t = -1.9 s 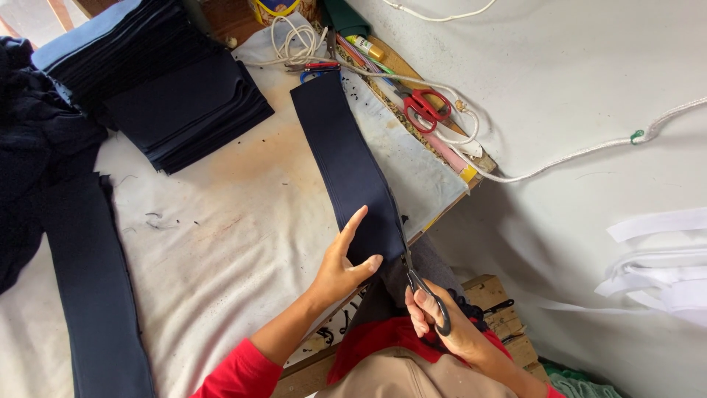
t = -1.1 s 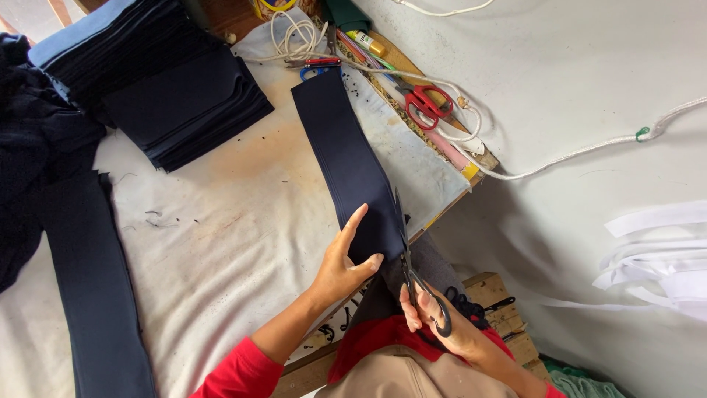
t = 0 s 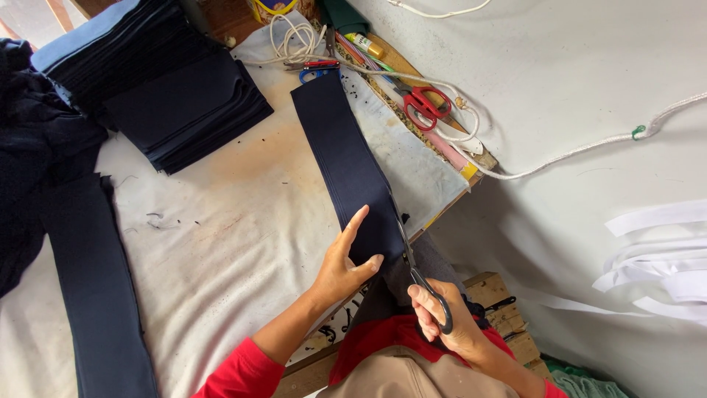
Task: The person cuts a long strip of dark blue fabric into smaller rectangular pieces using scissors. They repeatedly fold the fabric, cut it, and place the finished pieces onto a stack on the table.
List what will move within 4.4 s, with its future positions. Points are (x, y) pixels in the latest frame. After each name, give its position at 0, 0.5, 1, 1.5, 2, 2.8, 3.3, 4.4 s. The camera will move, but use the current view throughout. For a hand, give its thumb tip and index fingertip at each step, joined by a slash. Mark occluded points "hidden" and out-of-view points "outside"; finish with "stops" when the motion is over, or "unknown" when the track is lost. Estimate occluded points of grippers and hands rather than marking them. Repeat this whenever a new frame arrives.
dark blue fabric strip: (353, 177) (357, 189) (356, 188) (353, 191) (359, 195) (363, 197) (365, 200) (347, 276)
large black scissors: (414, 271) (411, 267) (412, 266) (412, 269) (414, 268) (411, 271) (415, 269) (415, 289)
left hand: (376, 259)/(366, 208) (378, 260)/(365, 208) (379, 259)/(365, 207) (368, 243)/(365, 212) (378, 259)/(364, 207) (376, 254)/(363, 206) (379, 261)/(365, 208) (353, 302)/(319, 247)
right hand: (409, 287)/(418, 309) (416, 278)/(405, 294) (408, 277)/(412, 299) (410, 288)/(423, 307) (414, 279)/(418, 302) (414, 285)/(407, 301) (411, 283)/(419, 304) (444, 328)/(464, 326)

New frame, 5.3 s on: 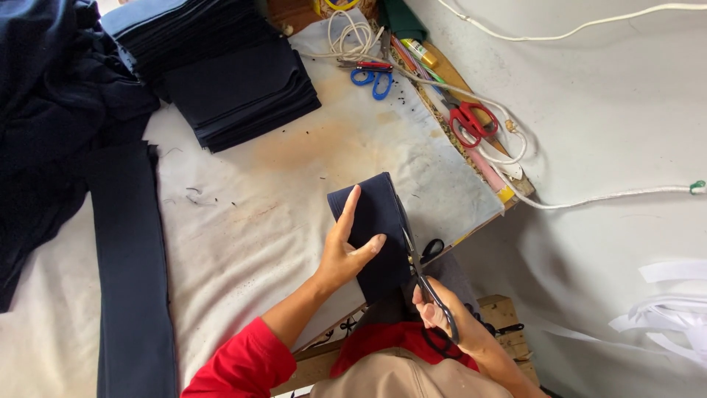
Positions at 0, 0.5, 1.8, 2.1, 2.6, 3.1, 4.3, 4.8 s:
dark blue fabric strip: (376, 230) (380, 232) (379, 232) (383, 239) (381, 234) (381, 234) (387, 238) (389, 233)
left hand: (380, 236)/(357, 188) (385, 244)/(364, 194) (383, 241)/(362, 192) (381, 235)/(364, 194) (385, 244)/(361, 193) (385, 244)/(361, 194) (388, 253)/(369, 199) (389, 256)/(377, 203)
right hand: (424, 306)/(417, 306) (425, 302)/(418, 307) (412, 300)/(427, 318) (413, 304)/(433, 322) (424, 304)/(418, 312) (413, 299)/(428, 317) (415, 300)/(429, 317) (428, 306)/(416, 308)

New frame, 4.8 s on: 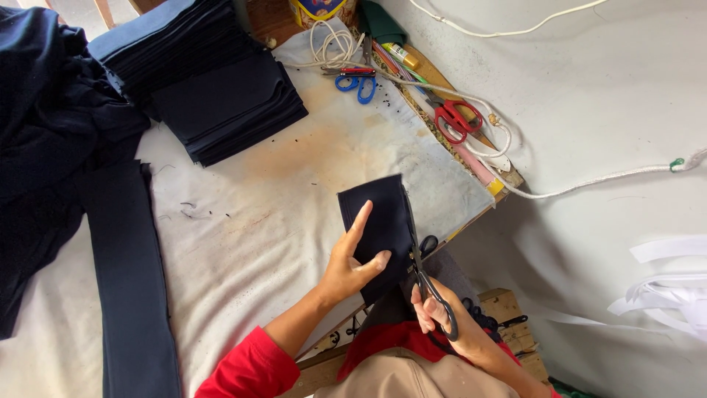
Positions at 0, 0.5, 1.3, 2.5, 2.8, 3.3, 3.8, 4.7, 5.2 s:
dark blue fabric strip: (382, 232) (381, 231) (386, 239) (384, 236) (386, 239) (391, 243) (357, 232) (308, 217) (385, 279)
large black scissors: (418, 265) (418, 262) (421, 262) (419, 261) (420, 258) (423, 255) (427, 202) (431, 144) (431, 144)
left hand: (384, 254)/(368, 204) (382, 253)/(366, 202) (386, 258)/(370, 205) (382, 256)/(367, 203) (383, 258)/(370, 205) (388, 264)/(379, 211) (345, 219)/(315, 176) (264, 179)/(217, 159) (366, 233)/(363, 199)
right hand: (424, 301)/(414, 304) (415, 293)/(421, 308) (424, 293)/(417, 303) (413, 291)/(423, 308) (418, 293)/(422, 307) (418, 282)/(423, 302) (421, 215)/(431, 231) (435, 334)/(435, 313) (424, 290)/(417, 290)

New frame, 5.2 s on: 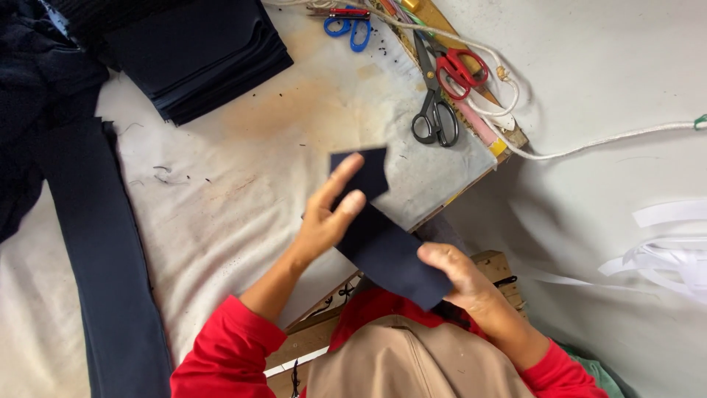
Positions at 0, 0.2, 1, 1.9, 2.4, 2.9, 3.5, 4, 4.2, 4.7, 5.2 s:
dark blue fabric strip: (379, 243) (386, 216) (407, 270) (407, 254) (409, 248) (421, 246) (420, 259) (423, 264) (421, 262) (370, 195) (344, 181)
left hand: (360, 195)/(356, 158) (400, 257)/(398, 193) (388, 232)/(405, 206) (391, 245)/(406, 223) (399, 257)/(409, 226) (400, 247)/(415, 238) (409, 261)/(418, 247) (411, 261)/(414, 253) (413, 269)/(414, 260) (312, 164)/(310, 161) (289, 171)/(280, 167)
right hand: (419, 253)/(412, 253) (427, 236)/(413, 204) (465, 340)/(453, 337) (415, 233)/(417, 232) (418, 233)/(420, 234) (433, 246)/(439, 248) (432, 255)/(439, 256) (435, 268)/(437, 250) (435, 259)/(438, 255) (413, 203)/(416, 180) (398, 175)/(413, 170)

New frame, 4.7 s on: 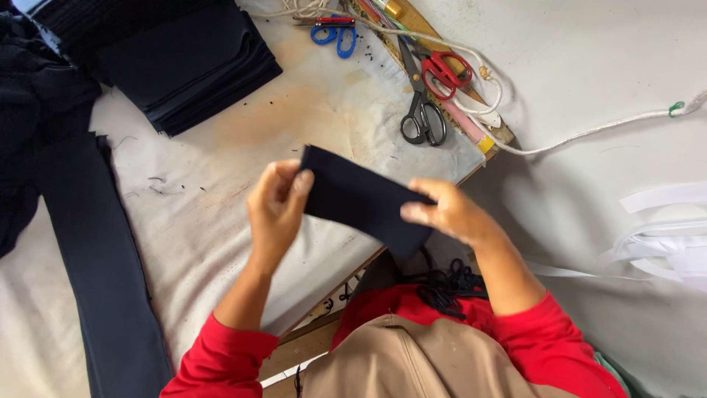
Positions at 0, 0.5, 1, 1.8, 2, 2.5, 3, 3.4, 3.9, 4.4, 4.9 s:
dark blue fabric strip: (365, 201) (340, 189) (339, 213) (327, 217) (327, 221) (328, 220) (330, 218) (330, 218) (330, 218) (330, 223) (347, 212)
large black scissors: (419, 97) (419, 97) (419, 97) (424, 124) (437, 169) (425, 232) (414, 245) (413, 245) (412, 248) (425, 160) (424, 129)
left hand: (306, 174)/(304, 171) (284, 182)/(276, 179) (385, 249)/(380, 215) (371, 217)/(368, 205) (376, 225)/(376, 213) (377, 224)/(377, 217) (373, 226)/(376, 219) (373, 226)/(377, 223) (375, 228)/(379, 226) (376, 226)/(378, 221) (337, 196)/(336, 168)
right hand: (407, 208)/(409, 185) (391, 181)/(406, 176) (387, 237)/(392, 229) (423, 158)/(438, 146) (447, 210)/(458, 195) (417, 275)/(428, 255) (406, 298)/(435, 266) (406, 296)/(437, 270) (404, 292)/(438, 280) (429, 200)/(437, 188) (376, 205)/(365, 189)

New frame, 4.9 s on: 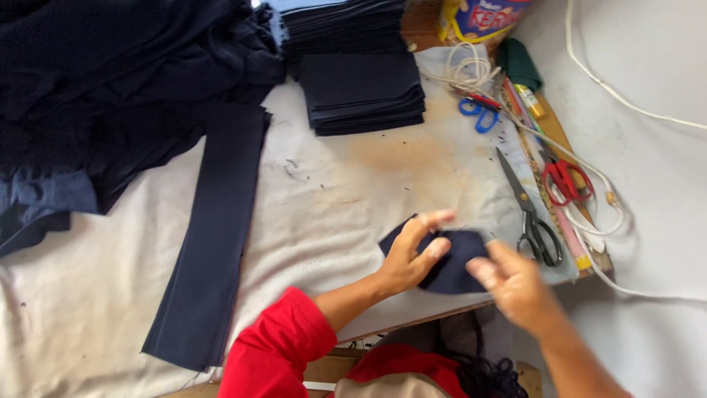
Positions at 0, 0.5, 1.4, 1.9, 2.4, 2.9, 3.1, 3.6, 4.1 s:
dark blue fabric strip: (447, 260) (400, 31) (359, 73) stops
dark blue fabric strip: (217, 238) (217, 238) (217, 235) (195, 226) (366, 296) (436, 326) (391, 259) (454, 184) (456, 184)
left hand: (444, 242)/(452, 217) (429, 220)/(428, 202) (442, 228)/(439, 217) (436, 215)/(437, 206) (412, 210)/(450, 242) (332, 337)/(339, 308) (338, 205)/(329, 198) (431, 182)/(427, 164) (439, 243)/(418, 228)
right hand: (472, 265)/(462, 246) outside (272, 106)/(272, 104) (273, 109)/(273, 111) (502, 196)/(493, 206) (573, 303)/(573, 300) (517, 331)/(519, 326) (498, 306)/(495, 302) (525, 245)/(540, 239)

